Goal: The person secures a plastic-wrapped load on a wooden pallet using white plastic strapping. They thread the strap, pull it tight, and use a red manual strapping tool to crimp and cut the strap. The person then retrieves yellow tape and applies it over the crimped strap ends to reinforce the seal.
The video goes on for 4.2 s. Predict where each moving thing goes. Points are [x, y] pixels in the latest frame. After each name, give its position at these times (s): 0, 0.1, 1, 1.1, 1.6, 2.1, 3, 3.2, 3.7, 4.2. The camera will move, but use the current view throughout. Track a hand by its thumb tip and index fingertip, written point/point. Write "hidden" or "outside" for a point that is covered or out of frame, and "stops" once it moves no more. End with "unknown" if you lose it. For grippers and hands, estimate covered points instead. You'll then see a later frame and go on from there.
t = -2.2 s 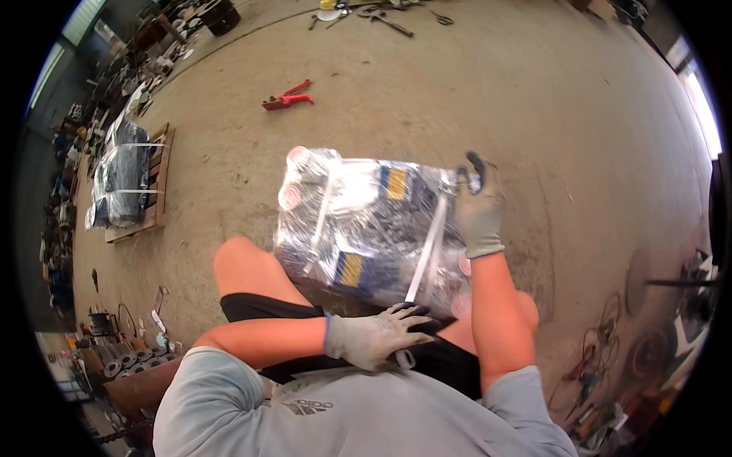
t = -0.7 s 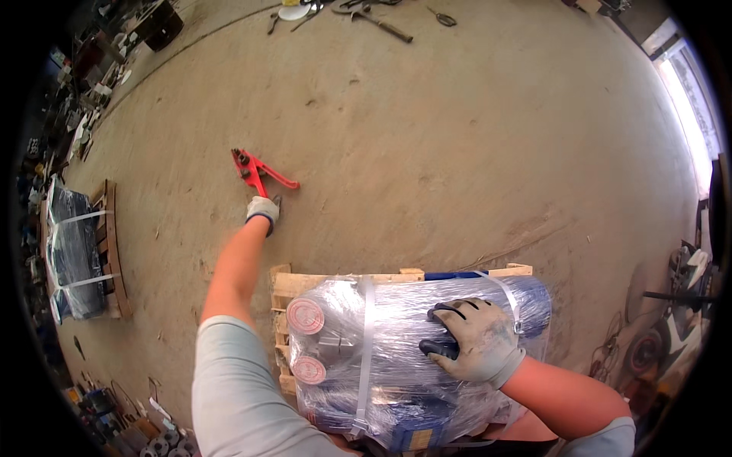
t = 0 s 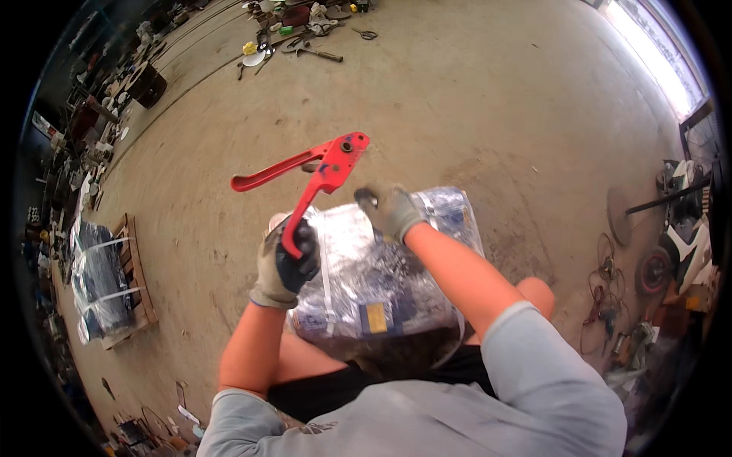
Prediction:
red strapping tool: [328, 169] [354, 193] [499, 281] [498, 282] [465, 277] [460, 283] [461, 285] [454, 285] [453, 293] [462, 300]
white plastic strap: [457, 331] [457, 331] [457, 331] [436, 281] [429, 260] [430, 257] [431, 258] [430, 257] [429, 262] [432, 254]
left hand: [286, 222]/[303, 233] [329, 252]/[341, 254] [435, 254]/[426, 251] [430, 251]/[420, 249] [425, 263]/[417, 265] [425, 269]/[411, 260] [429, 273]/[415, 248] [426, 271]/[414, 247] [424, 272]/[411, 250] [424, 265]/[419, 254]
right hand: [361, 199]/[367, 194] [379, 192]/[379, 188] [482, 311]/[478, 296] [483, 312]/[478, 296] [453, 303]/[459, 292] [444, 307]/[452, 308] [453, 307]/[458, 310] [445, 312]/[451, 308] [453, 309]/[447, 304] [459, 333]/[466, 295]

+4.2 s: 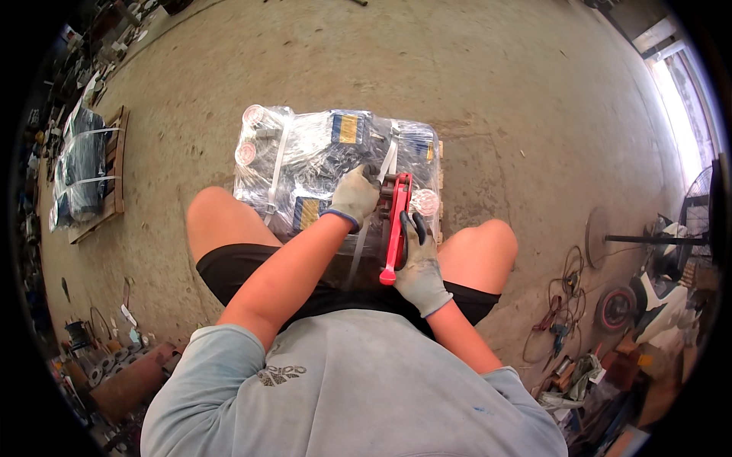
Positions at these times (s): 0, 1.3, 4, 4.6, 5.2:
red strapping tool: [398, 213] [407, 205] [401, 198] [405, 197] [396, 196]
white plastic strap: [384, 169] [407, 237] [395, 197] stops
left hand: [376, 183]/[375, 173] [405, 209]/[409, 181] [423, 219]/[423, 227] [427, 244]/[430, 233] [404, 222]/[417, 221]
right hand: [392, 260]/[406, 217] [409, 213]/[416, 190] [403, 174]/[399, 170] [400, 205]/[400, 197] [391, 234]/[390, 223]

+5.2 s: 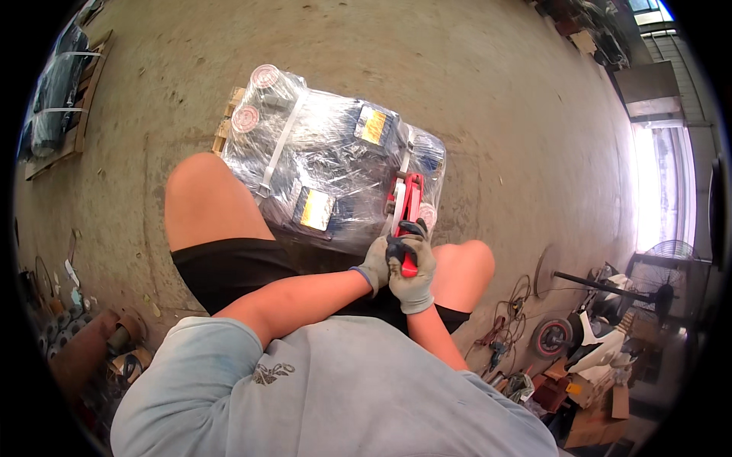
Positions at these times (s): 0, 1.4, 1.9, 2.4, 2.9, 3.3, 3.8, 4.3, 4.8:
left hand: [403, 233]/[414, 234] [415, 251]/[412, 257] [412, 260]/[416, 257] [410, 257]/[417, 248] [418, 256]/[418, 254] [406, 269]/[407, 239] [417, 243]/[422, 242] [414, 247]/[412, 244] [414, 243]/[403, 244]
right hand: [402, 248]/[405, 237] [415, 212]/[417, 205] [430, 189]/[431, 178] [399, 247]/[402, 232] [424, 194]/[423, 176] [417, 266]/[422, 247] [401, 263]/[393, 258] [393, 250]/[391, 253] [396, 252]/[399, 251]

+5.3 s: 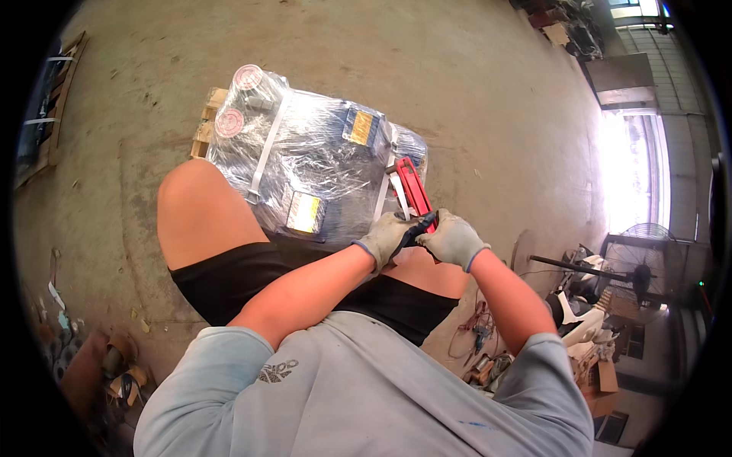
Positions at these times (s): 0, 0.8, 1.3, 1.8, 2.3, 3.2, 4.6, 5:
red strapping tool: [413, 192] [437, 169] [406, 198] [415, 256] [372, 240] [434, 263] [510, 333] [513, 300]
white plastic strap: [400, 197] [409, 195] [390, 189] [409, 250] [365, 245] [298, 227] [348, 370] [240, 456]
left hand: [419, 243]/[425, 223] [432, 221]/[427, 221] [414, 246]/[422, 220] [422, 277]/[415, 277] [373, 270]/[373, 265] [302, 251]/[326, 275] [377, 395]/[369, 389] [299, 450]/[301, 440]
right hand: [418, 238]/[433, 227] [464, 209]/[477, 200] [397, 243]/[390, 239] [399, 287]/[394, 280] [353, 307]/[362, 270] [423, 286]/[402, 286] [525, 342]/[535, 333] [517, 304]/[532, 307]

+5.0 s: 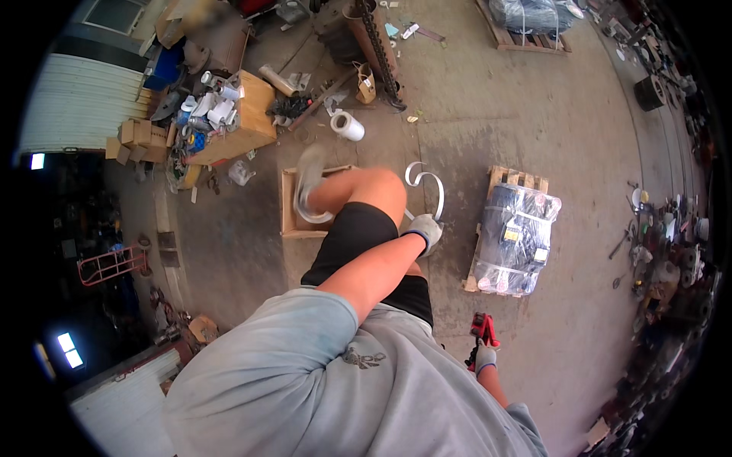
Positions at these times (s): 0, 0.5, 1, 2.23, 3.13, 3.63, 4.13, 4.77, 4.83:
red strapping tool: [483, 334] [456, 329] [437, 318] [387, 316] [351, 175] [316, 200] [320, 192] [337, 193] [337, 192]
white plastic strap: [436, 192] [345, 221] [245, 233] [297, 191] [335, 206] [328, 235] [326, 211] [347, 241] [348, 239]
open cardboard box: [315, 203] [315, 203] [315, 203] [315, 203] [315, 203] [315, 203] [314, 202] [333, 206] [333, 204]
coil of white strapping: [312, 206] [312, 206] [312, 206] [312, 206] [312, 206] [312, 206] [312, 206] [327, 201] [327, 199]
left hand: [442, 223]/[435, 225] [301, 235]/[300, 241] [244, 252]/[245, 258] [274, 195]/[279, 192] [331, 222]/[338, 218] [334, 209]/[341, 209] [323, 220]/[328, 217] [299, 218]/[295, 217] [297, 218]/[296, 218]
right hand: [478, 339]/[477, 348] [453, 335]/[455, 345] [431, 333]/[435, 339] [390, 321]/[394, 329] [356, 183]/[360, 186] [326, 203]/[330, 201] [339, 189]/[345, 174] [368, 207]/[374, 210] [369, 207]/[374, 209]

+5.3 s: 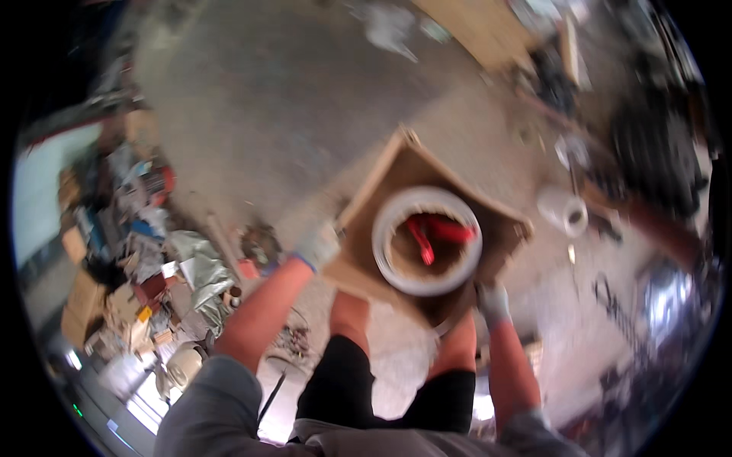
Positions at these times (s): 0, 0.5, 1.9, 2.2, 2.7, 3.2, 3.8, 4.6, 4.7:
red strapping tool: [435, 234] [240, 285] [76, 102] [100, 114] [123, 137] [123, 137] [123, 137] hidden hidden
white plastic strap: [410, 323] [378, 451] [74, 63] [98, 99] [137, 119] [137, 119] hidden hidden hidden
open cardboard box: [423, 234] [269, 260] [93, 103] [113, 114] [135, 136] stops
coil of white strapping: [427, 241] [247, 303] [81, 104] [105, 117] [129, 142] stops
left hand: [335, 234]/[329, 230] [145, 336]/[147, 323] [65, 169]/[70, 171] [99, 157]/[102, 161] [137, 146]/[139, 148] [122, 146]/[128, 146] [128, 27]/[141, 15] outside outside
right hand: [474, 289]/[473, 284] [440, 363]/[450, 361] [81, 59]/[84, 53] [93, 89]/[96, 83] [130, 100]/[137, 93] [154, 11]/[153, 9] [104, 82]/[108, 78] [113, 132]/[112, 129] [117, 135]/[115, 132]

